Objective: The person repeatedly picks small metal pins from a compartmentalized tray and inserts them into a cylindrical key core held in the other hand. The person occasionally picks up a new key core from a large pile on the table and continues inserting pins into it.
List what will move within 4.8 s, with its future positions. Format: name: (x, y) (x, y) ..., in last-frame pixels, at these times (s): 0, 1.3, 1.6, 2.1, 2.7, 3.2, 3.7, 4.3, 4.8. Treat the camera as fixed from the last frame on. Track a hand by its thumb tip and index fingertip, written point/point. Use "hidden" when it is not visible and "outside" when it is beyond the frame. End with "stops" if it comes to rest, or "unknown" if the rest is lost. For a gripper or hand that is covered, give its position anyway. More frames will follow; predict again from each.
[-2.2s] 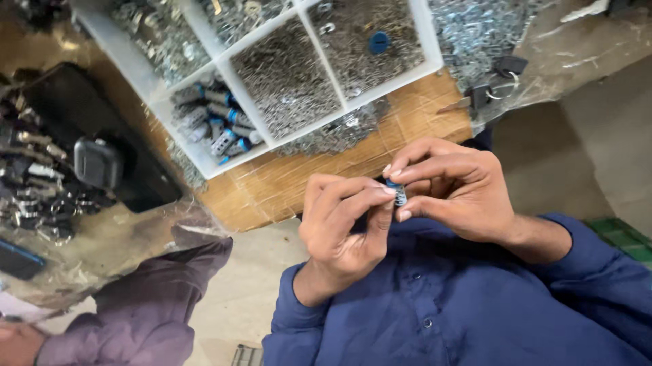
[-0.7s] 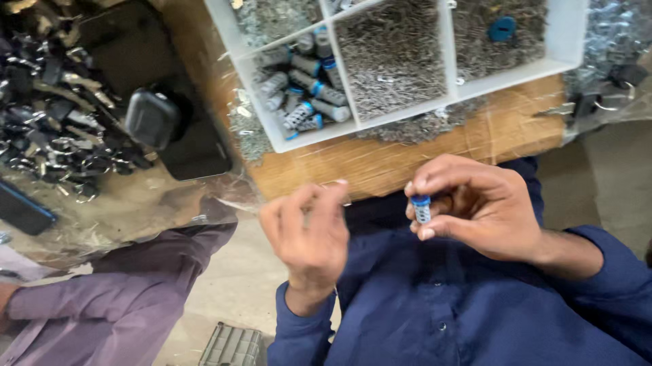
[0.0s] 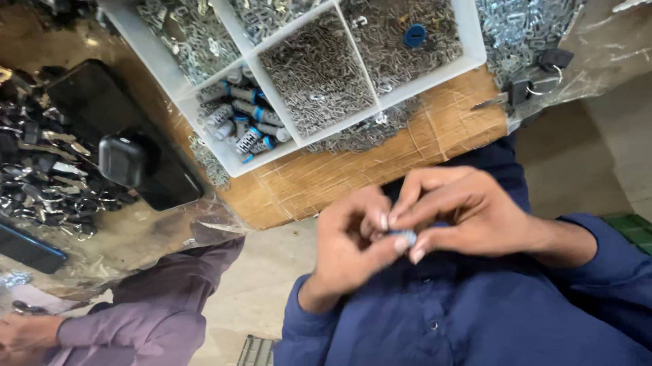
grey key core with blue cap: (404, 238) (432, 197) (416, 196) (469, 193) (476, 200) (435, 186) (428, 202) (527, 185) (489, 186)
left hand: (398, 232)/(396, 218) (377, 187)/(383, 179) (398, 210)/(396, 203) (452, 187)/(444, 149) (425, 163)/(433, 138) (412, 207)/(435, 194) (417, 220)/(442, 206) (507, 97)/(505, 18) (426, 156)/(435, 137)
right hand: (418, 241)/(404, 219) (437, 214)/(430, 181) (422, 213)/(417, 181) (470, 215)/(469, 180) (479, 215)/(480, 183) (438, 205)/(433, 173) (434, 223)/(424, 192) (525, 201)/(532, 160) (485, 209)/(493, 169)

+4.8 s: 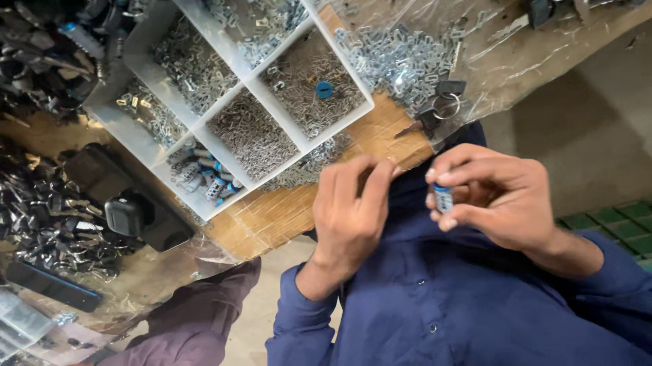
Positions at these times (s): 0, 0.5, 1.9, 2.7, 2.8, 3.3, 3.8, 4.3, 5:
grey key core with blue cap: (443, 197) (404, 198) (355, 244) hidden hidden hidden hidden hidden hidden
black-headed keys on a ring: (440, 106) (440, 106) (303, 283) hidden hidden hidden hidden hidden hidden
grey key core with blue cap: hidden hidden hidden hidden hidden (199, 211) (215, 125) (214, 138) (220, 147)
left hand: (381, 179)/(382, 163) (388, 225)/(396, 211) (309, 269)/(284, 282) (172, 215)/(147, 193) (181, 205)/(171, 198) (195, 243)/(157, 246) (224, 171)/(208, 169) (210, 171)/(190, 164) (198, 175)/(192, 175)
right hand: (445, 219)/(442, 183) (409, 223)/(402, 188) (362, 239)/(352, 237) (222, 153)/(201, 136) (187, 138)/(168, 126) (252, 181)/(207, 155) (221, 107)/(195, 109) (236, 147)/(198, 119) (237, 154)/(216, 135)

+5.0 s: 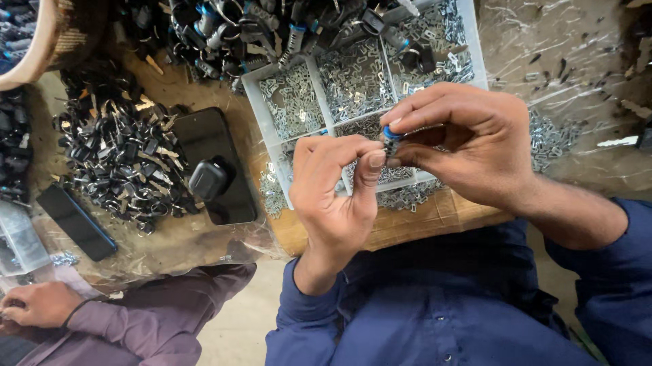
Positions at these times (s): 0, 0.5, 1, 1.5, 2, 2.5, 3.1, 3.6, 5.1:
grey key core with blue cap: (390, 139) (386, 135) (387, 139) (389, 145) (386, 131) (387, 140) (381, 154) (392, 128) (394, 142)
left hand: (383, 152)/(373, 151) (372, 149)/(360, 142) (371, 149)/(360, 140) (378, 152)/(368, 147) (374, 151)/(368, 143) (374, 148)/(359, 150) (378, 157)/(360, 161) (385, 153)/(379, 146) (370, 147)/(364, 138)
right hand: (397, 150)/(399, 129) (393, 145)/(388, 118) (393, 151)/(393, 127) (391, 153)/(394, 135) (395, 145)/(387, 111) (398, 149)/(398, 133) (391, 162)/(390, 146) (384, 136)/(381, 100) (399, 151)/(405, 129)

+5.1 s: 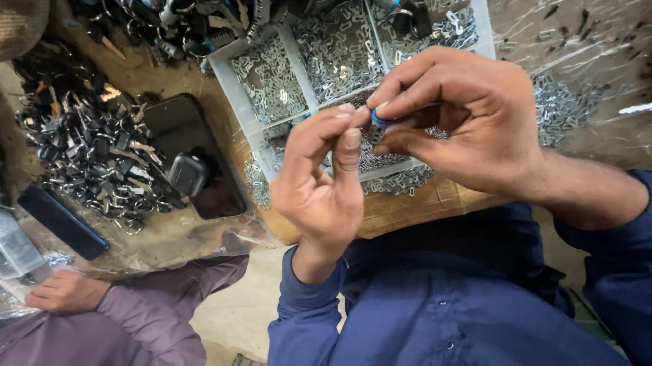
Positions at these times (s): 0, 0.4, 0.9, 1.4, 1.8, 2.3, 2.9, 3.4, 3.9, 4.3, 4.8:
grey key core with blue cap: (379, 124) (380, 125) (374, 106) (374, 119) (376, 111) (376, 121) (383, 136) (384, 96) (383, 124) (382, 183) (544, 250)
left hand: (352, 130)/(345, 120) (368, 129)/(356, 113) (356, 127)/(349, 121) (363, 139)/(347, 148) (368, 146)/(353, 136) (362, 137)/(342, 135) (368, 150)/(351, 153) (377, 131)/(363, 130) (370, 139)/(354, 137) (375, 154)/(349, 144) unknown
right hand: (385, 134)/(391, 108) (380, 133)/(386, 114) (372, 119)/(367, 81) (384, 130)/(383, 111) (380, 114)/(365, 86) (383, 124)/(380, 105) (384, 146)/(389, 130) (390, 111)/(390, 76) (384, 131)/(395, 113) (394, 185)/(391, 167) (540, 266)/(559, 244)

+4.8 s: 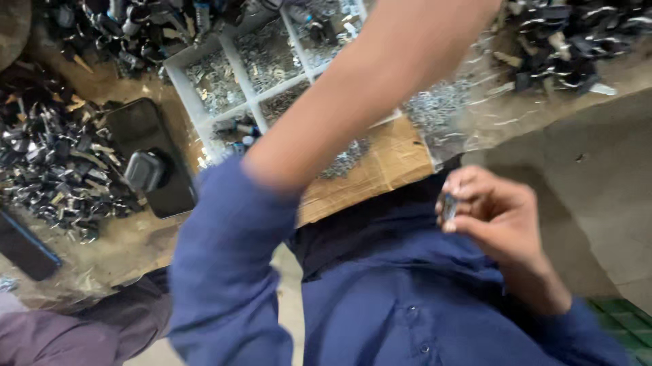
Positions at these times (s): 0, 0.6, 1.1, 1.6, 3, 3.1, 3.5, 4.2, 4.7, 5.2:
grey key core with blue cap: (449, 205) (428, 197) (538, 150) (445, 163) (357, 225) (356, 227) (334, 256) stops
black-headed keys on a ring: hidden hidden (462, 128) (432, 143) stops
right hand: (451, 221)/(458, 197) (430, 213)/(431, 183) (509, 164)/(538, 136) (436, 184)/(450, 152) (361, 236)/(355, 213) (360, 237)/(354, 215) (351, 263)/(338, 244) (347, 257)/(334, 240) stops

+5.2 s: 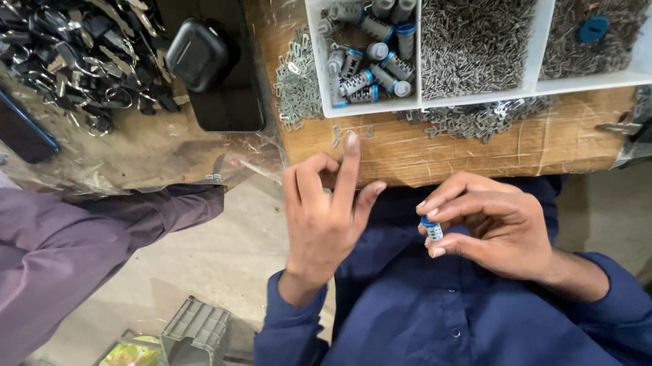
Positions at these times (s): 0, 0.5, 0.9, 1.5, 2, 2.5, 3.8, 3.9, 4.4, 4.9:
grey key core with blue cap: (432, 229) (442, 208) (432, 212) (466, 222) (482, 213) (559, 228) (461, 234) (449, 249) (434, 213) (437, 205)
left hand: (367, 187)/(352, 156) (388, 206)/(386, 203) (409, 221)/(427, 210) (374, 192)/(378, 185) (479, 211)/(491, 205) (551, 206)/(571, 185) (441, 233)/(463, 222) (426, 225)/(440, 216) (339, 187)/(340, 184) (422, 214)/(443, 204)
right hand: (441, 243)/(435, 218) (443, 224)/(443, 194) (436, 228)/(434, 201) (468, 235)/(470, 209) (483, 228)/(491, 196) (550, 247)/(568, 215) (460, 251)/(462, 220) (454, 256)/(450, 226) (440, 226)/(438, 198) (436, 227)/(439, 194)

